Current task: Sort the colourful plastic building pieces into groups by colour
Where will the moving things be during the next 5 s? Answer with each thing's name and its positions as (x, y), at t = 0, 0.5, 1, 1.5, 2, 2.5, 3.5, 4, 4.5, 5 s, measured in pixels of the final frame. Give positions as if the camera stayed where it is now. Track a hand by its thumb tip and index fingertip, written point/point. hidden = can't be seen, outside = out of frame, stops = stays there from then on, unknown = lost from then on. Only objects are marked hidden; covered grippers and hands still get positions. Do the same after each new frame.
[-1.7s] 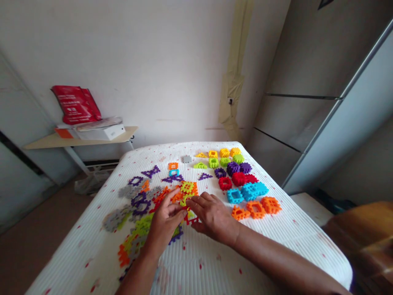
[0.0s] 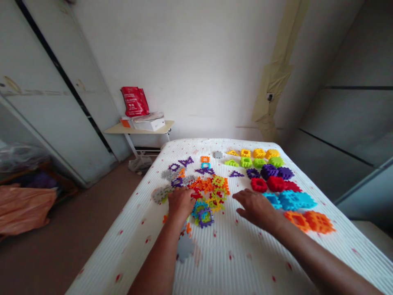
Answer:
red triangle piece: (196, 195) (197, 191) (198, 186) (203, 184) (206, 184) (232, 176) (234, 186) (238, 186) stops
right hand: (241, 208)/(235, 201) (230, 215)/(231, 218) (229, 213)/(230, 216) (230, 205)/(227, 205) (205, 187)/(205, 182) (236, 179)/(231, 172) (238, 184)/(235, 182) (232, 210)/(233, 214) stops

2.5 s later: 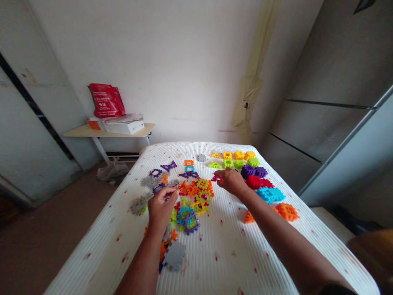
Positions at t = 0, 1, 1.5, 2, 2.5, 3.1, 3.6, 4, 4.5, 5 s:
red triangle piece: (216, 179) (218, 188) (222, 187) stops
red triangle piece: hidden hidden hidden (182, 194) (178, 191) (175, 192) (175, 190) (177, 190) (181, 195) (188, 196)
left hand: (177, 192)/(177, 192) (177, 207)/(177, 207) (176, 206)/(177, 203) (179, 196)/(183, 190) (173, 189)/(171, 182) (170, 189)/(161, 178) (174, 192)/(164, 179) (174, 192)/(170, 190) (182, 194)/(179, 183) (186, 198)/(182, 186)
right hand: (219, 181)/(215, 174) (222, 186)/(219, 184) (217, 212)/(218, 215) (216, 211)/(217, 216) (216, 211)/(217, 216) (216, 211)/(217, 216) (215, 211)/(217, 216) (215, 211)/(217, 216) (216, 210)/(216, 215) (197, 204)/(192, 199)

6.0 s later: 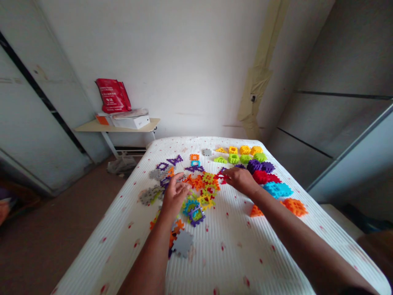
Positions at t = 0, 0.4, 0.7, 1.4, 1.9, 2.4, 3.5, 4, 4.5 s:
red square frame piece: hidden hidden hidden hidden hidden hidden (191, 195) (192, 193) (200, 195)
left hand: (190, 185)/(184, 175) (191, 187)/(186, 176) (192, 186)/(186, 176) (191, 187)/(187, 176) (191, 186)/(187, 176) (184, 183)/(181, 176) (177, 181)/(176, 177) (176, 182)/(176, 178) (179, 186)/(178, 180)
right hand: (227, 179)/(225, 178) (233, 177)/(232, 177) (232, 177)/(232, 179) (226, 183)/(224, 177) (226, 182)/(226, 179) (220, 185)/(217, 185) (201, 199)/(190, 194) (196, 196)/(195, 194) unknown

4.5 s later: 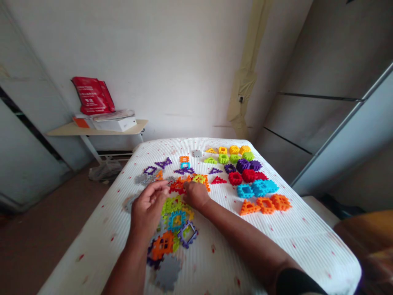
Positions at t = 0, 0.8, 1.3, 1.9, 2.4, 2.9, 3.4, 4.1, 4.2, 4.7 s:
red square frame piece: (190, 198) (206, 201) (207, 200) (237, 174) (243, 173) (250, 173) stops
light blue square frame piece: (177, 221) (180, 212) stops
left hand: (166, 190)/(166, 184) (175, 245)/(181, 219) (153, 202)/(150, 186) (123, 191)/(120, 185) (127, 191)/(124, 186) (170, 192)/(174, 193) (175, 188)/(179, 192) (175, 186)/(174, 186) (175, 187)/(173, 187) (177, 189)/(174, 189)

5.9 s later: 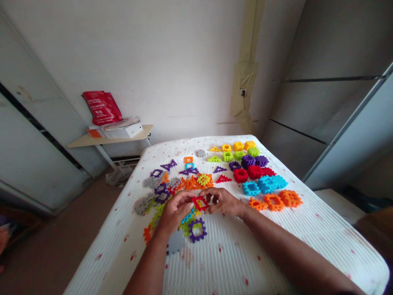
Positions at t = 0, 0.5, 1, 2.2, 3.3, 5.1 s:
red square frame piece: (201, 202) (199, 203) (228, 176) hidden (254, 169) (254, 169)
red triangle piece: hidden hidden hidden hidden (175, 185) (219, 178)
left hand: (193, 203)/(193, 198) (194, 201)/(189, 189) (194, 203)/(189, 185) (174, 192)/(173, 185) (170, 189)/(171, 189) (193, 201)/(192, 198)
right hand: (205, 214)/(199, 198) (200, 213)/(196, 196) (231, 184)/(223, 172) (240, 177)/(232, 167) (212, 209)/(213, 212) (224, 181)/(219, 179)

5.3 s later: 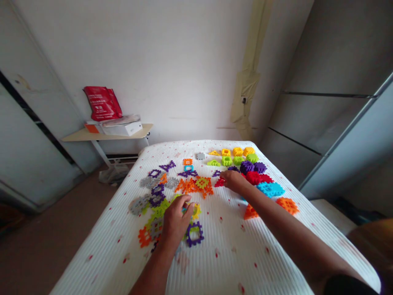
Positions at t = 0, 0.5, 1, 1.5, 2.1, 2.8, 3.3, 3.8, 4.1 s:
lime green gear piece: (202, 183) (202, 183) (202, 183) (200, 181) (191, 189) (184, 199) stops
orange triangle piece: (207, 191) (207, 191) (207, 191) (207, 191) (202, 190) (195, 189) (197, 198) stops
left hand: (191, 204)/(191, 201) (191, 203)/(190, 199) (190, 203)/(190, 199) (184, 202)/(186, 197) (180, 200)/(183, 196) (174, 200)/(179, 195) stops
right hand: (227, 181)/(221, 179) (223, 181)/(220, 180) (221, 181)/(220, 179) (202, 185)/(202, 177) (198, 193)/(193, 183) (203, 191)/(201, 189) (204, 180)/(201, 178) (193, 185)/(195, 179) (194, 183)/(192, 183)

